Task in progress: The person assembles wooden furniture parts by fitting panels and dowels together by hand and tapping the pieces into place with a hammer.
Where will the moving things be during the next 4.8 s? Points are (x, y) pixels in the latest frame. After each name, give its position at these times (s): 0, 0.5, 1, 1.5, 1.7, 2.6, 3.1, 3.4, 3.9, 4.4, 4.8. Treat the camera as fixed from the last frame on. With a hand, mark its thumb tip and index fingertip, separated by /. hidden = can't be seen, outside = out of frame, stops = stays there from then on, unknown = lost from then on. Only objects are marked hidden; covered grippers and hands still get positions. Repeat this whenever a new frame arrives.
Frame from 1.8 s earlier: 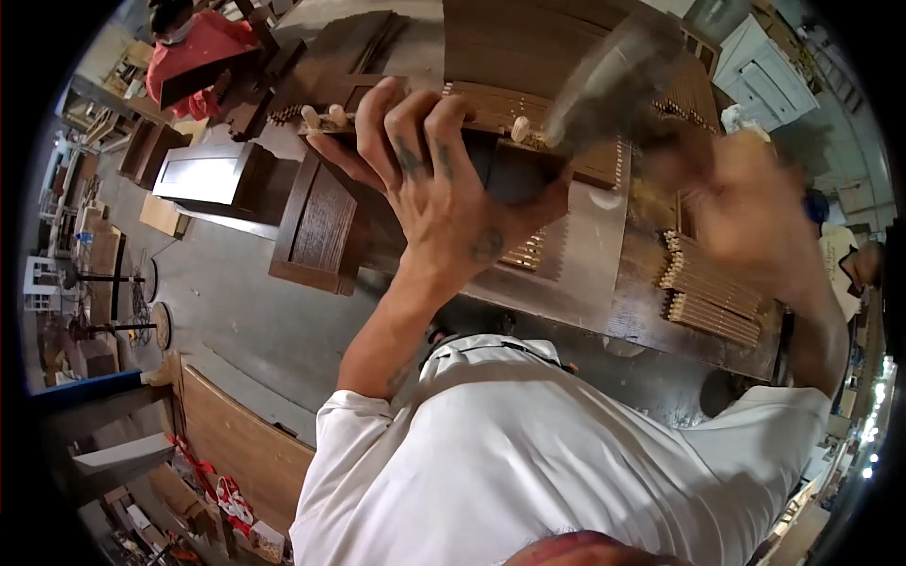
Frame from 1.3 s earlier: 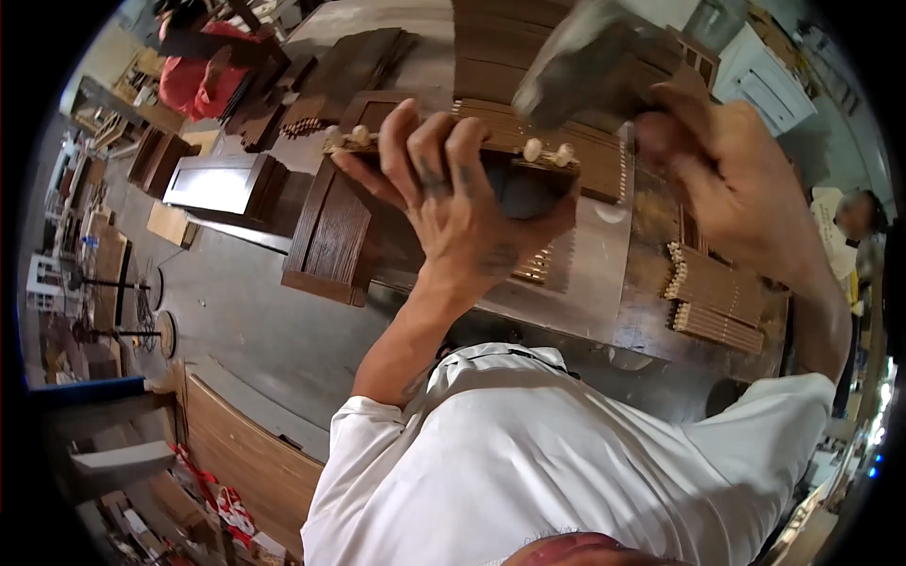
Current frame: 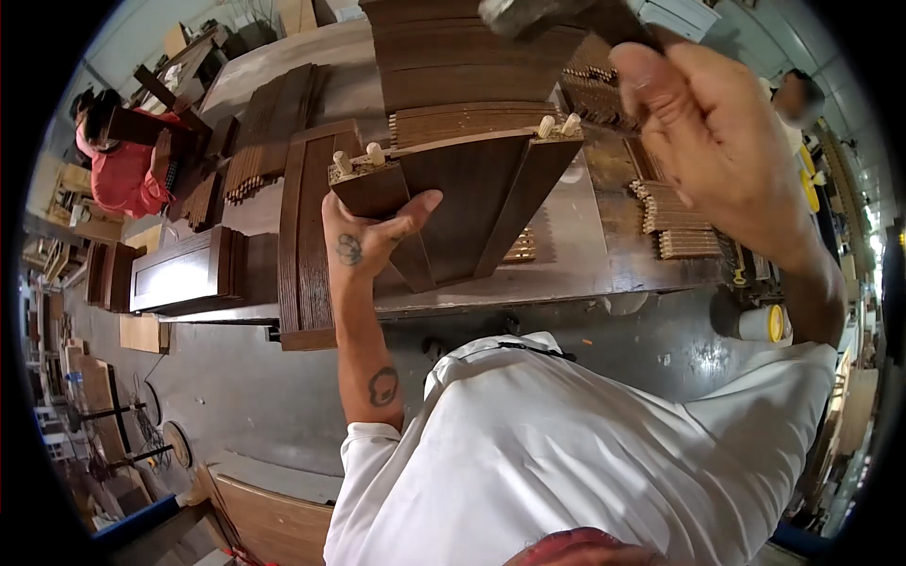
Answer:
dark wooden door panel assembly: (460, 205) (460, 217) (468, 214) (411, 206) (403, 216) (454, 227) (459, 253) (438, 236) (473, 216) (481, 193) (483, 193)
hammer with black and yellow handle: (602, 21) (528, 58) (460, 103) (573, 214) (587, 234) stops
short dark wooden rail: hidden hidden hidden hidden hidden hidden (483, 192) (476, 190) (515, 146) (605, 16) (548, 13)
left hand: (434, 203)/(409, 185) (442, 211)/(424, 203) (435, 212)/(408, 183) (356, 211)/(321, 177) (364, 223)/(322, 203) (419, 246)/(360, 205) (404, 258)/(346, 200) (397, 237)/(336, 195) (435, 206)/(378, 177) (446, 171)/(397, 153) (455, 171)/(409, 151)
right hand: (608, 76)/(655, 114) outside/(588, 97) (499, 137)/(558, 140) (569, 221)/(574, 215) (577, 180)/(574, 160) (578, 158)/(551, 121) (523, 189)/(522, 182) (501, 179)/(507, 182) (536, 125)/(537, 112) outside (567, 14)/outside

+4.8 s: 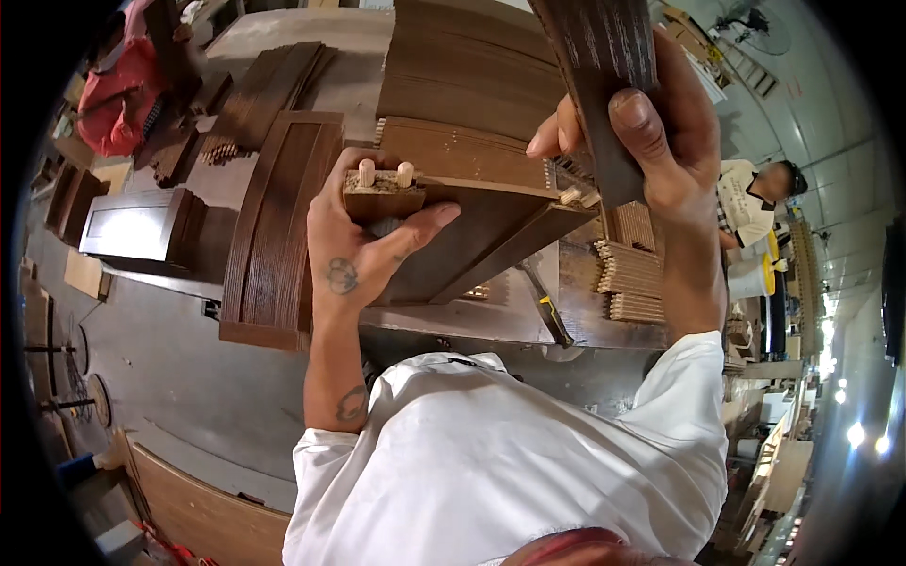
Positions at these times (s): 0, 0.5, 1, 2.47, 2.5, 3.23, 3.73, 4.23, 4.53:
dark wooden door panel assembly: (467, 238) (465, 229) (463, 229) (460, 256) (463, 254) (522, 226) (492, 222) (479, 223) (500, 219)
short dark wooden rail: (609, 85) (477, 101) (486, 144) (492, 143) (492, 141) (560, 165) (466, 129) (511, 137) (538, 142)
left hand: (445, 209)/(401, 174) (460, 210)/(419, 164) (469, 223)/(420, 173) (483, 217)/(459, 179) (482, 217)/(459, 180) (501, 236)/(477, 195) (462, 201)/(455, 162) (468, 192)/(455, 168) (477, 205)/(471, 172)
right hand: (636, 99)/(586, 11) (521, 158)/(491, 73) (528, 190)/(468, 108) (506, 203)/(481, 103) (505, 209)/(477, 101) unknown

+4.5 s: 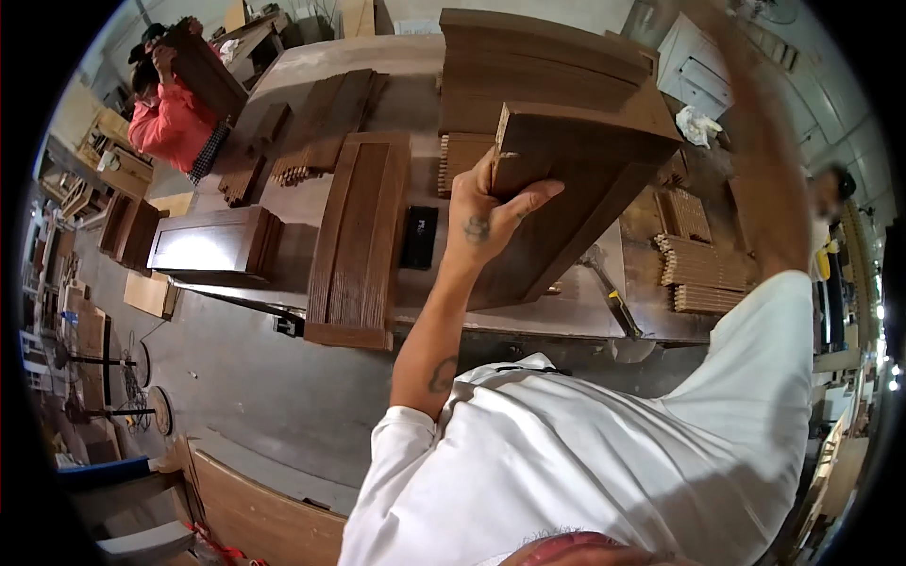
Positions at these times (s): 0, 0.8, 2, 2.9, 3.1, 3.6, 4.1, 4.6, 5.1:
dark wooden door panel assembly: (566, 205) (547, 212) (553, 214) (574, 226) (588, 228) (595, 224) (595, 216) (599, 218) (593, 235)
hammer with black and yellow handle: (609, 290) (609, 290) (599, 270) (655, 123) (739, 77) (688, 106) (731, 156) (856, 162) (717, 185)
short dark wooden rail: (587, 137) (542, 144) (548, 143) (601, 172) (612, 174) (617, 176) (615, 185) (637, 180) (618, 189)
left hand: (546, 195)/(537, 169) (548, 176)/(533, 145) (509, 182)/(477, 154) (562, 210)/(560, 175) (573, 209)/(569, 176) (577, 213)/(570, 185) (592, 226)/(581, 188) (607, 220)/(594, 188) (578, 215)/(571, 188)
right hand: (431, 97)/(387, 21) (574, 169)/(575, 129) (597, 279)/(601, 272) (685, 200)/(701, 187) (731, 161)/(723, 176) (704, 180)/(718, 189) (718, 202)/(732, 221) (835, 198)/(808, 233) (735, 235)/(754, 252)

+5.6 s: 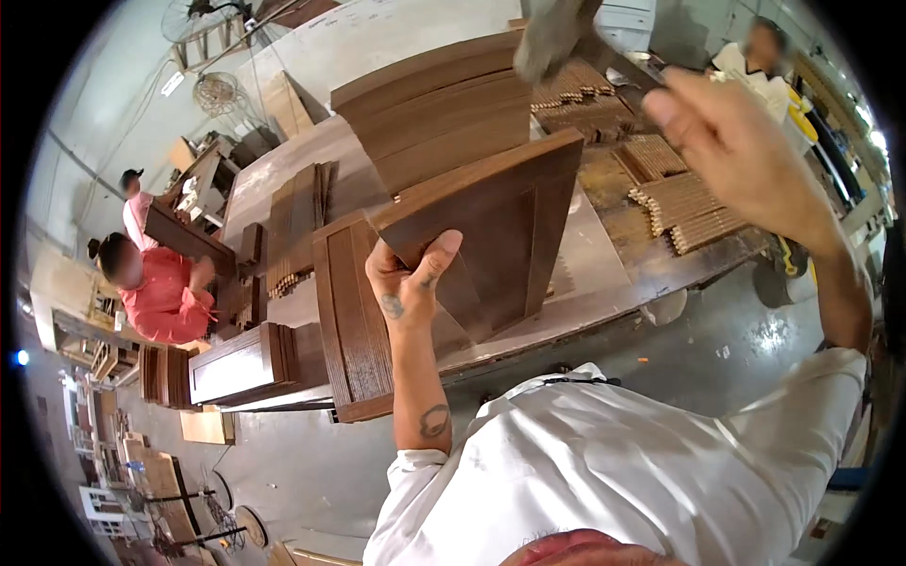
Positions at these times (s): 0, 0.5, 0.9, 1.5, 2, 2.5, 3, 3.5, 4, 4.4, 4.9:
dark wooden door panel assembly: (493, 241) (486, 212) (438, 230) (368, 312) (361, 314) (363, 310) (363, 302) (386, 303) (385, 314) (376, 312) (371, 315)
hammer with black and yellow handle: (609, 59) (610, 183) (605, 246) (598, 247) stops
short dark wooden rail: (481, 188) (465, 145) (338, 100) (280, 228) (305, 239) (304, 236) (308, 224) (335, 218) stops
left hand: (452, 236)/(431, 224) (475, 281)/(467, 273) (419, 266)/(410, 260) (338, 303)/(326, 288) (361, 357)/(329, 343) (366, 351)/(343, 337) (350, 332)/(344, 322) (321, 247)/(346, 252) (316, 247)/(336, 244) (330, 374)/(356, 372) (340, 386)/(365, 385)
right hand: (650, 102)/(688, 128) (606, 189)/(615, 186) (569, 216)/(566, 220) (401, 321)/(408, 298) (402, 349)/(435, 320) (391, 347)/(410, 326) (398, 332)/(424, 311) (387, 206)/(414, 203) (373, 211)/(395, 207) (444, 335)/(449, 335) (439, 363)/(430, 370)

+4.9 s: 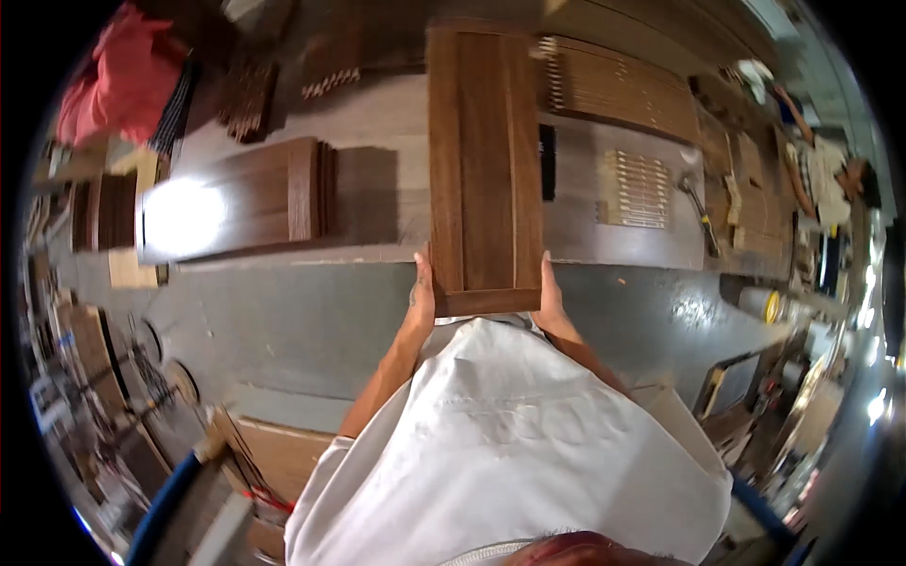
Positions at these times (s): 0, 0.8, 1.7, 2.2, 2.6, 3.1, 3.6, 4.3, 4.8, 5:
short dark wooden rail: (483, 28) (512, 24) stops
long wooden stile with dowels: hidden hidden hidden hidden hidden (614, 128) (741, 145) (762, 123) (732, 110) (727, 112)
left hand: (417, 257)/(429, 251) (569, 176)/(573, 159) (578, 186)/(563, 174) (585, 191)/(567, 175) (617, 164)/(600, 151) (538, 97)/(506, 113) (621, 125)/(599, 99) (607, 165)/(594, 145) (613, 162)/(600, 148) (614, 164)/(600, 149)
right hand: (548, 256)/(520, 253) (682, 201)/(670, 186) (661, 197)/(653, 182) (661, 198)/(653, 180) (669, 175)/(657, 163) (682, 138)/(678, 139) (823, 173)/(808, 149) (811, 129)/(764, 90) (803, 105)/(755, 71) (806, 106)/(753, 70)

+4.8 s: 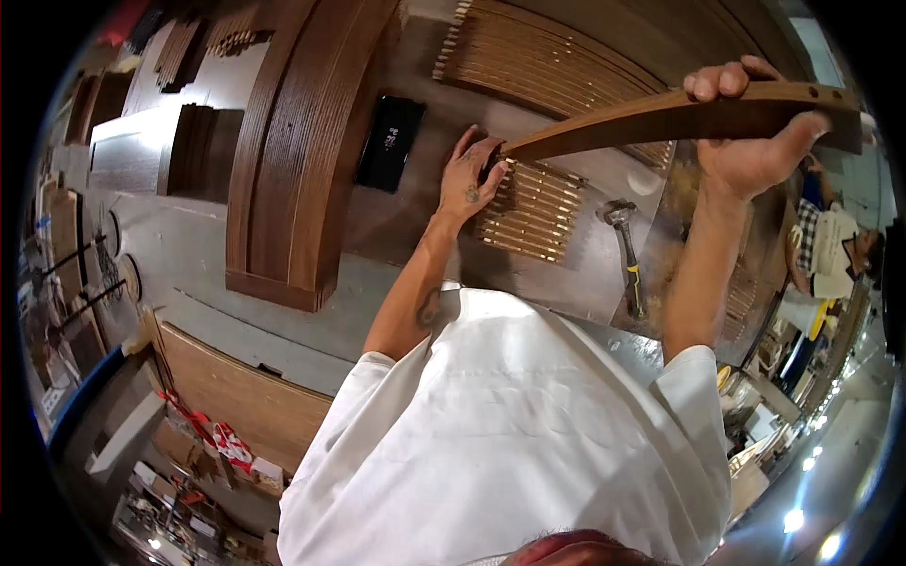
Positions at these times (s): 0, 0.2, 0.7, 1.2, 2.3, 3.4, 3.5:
long wooden stile with dowels: (672, 117) (658, 117) (648, 116) (611, 143) (649, 87) (621, 82) (618, 74)
short grooved wooden rail: (546, 170) (546, 170) (546, 170) (546, 170) (535, 148) (532, 145) (530, 141)
left hand: (505, 162)/(496, 141) (506, 165)/(498, 142) (511, 165)/(502, 142) (502, 169)/(493, 140) (457, 197)/(460, 172) (455, 190)/(454, 177) (454, 187)/(453, 175)
right hand: (827, 154)/(742, 64) (831, 154)/(734, 57) (824, 139)/(722, 50) (726, 157)/(656, 87) (575, 66)/(580, 65) (565, 73)/(569, 79) (561, 71)/(567, 77)

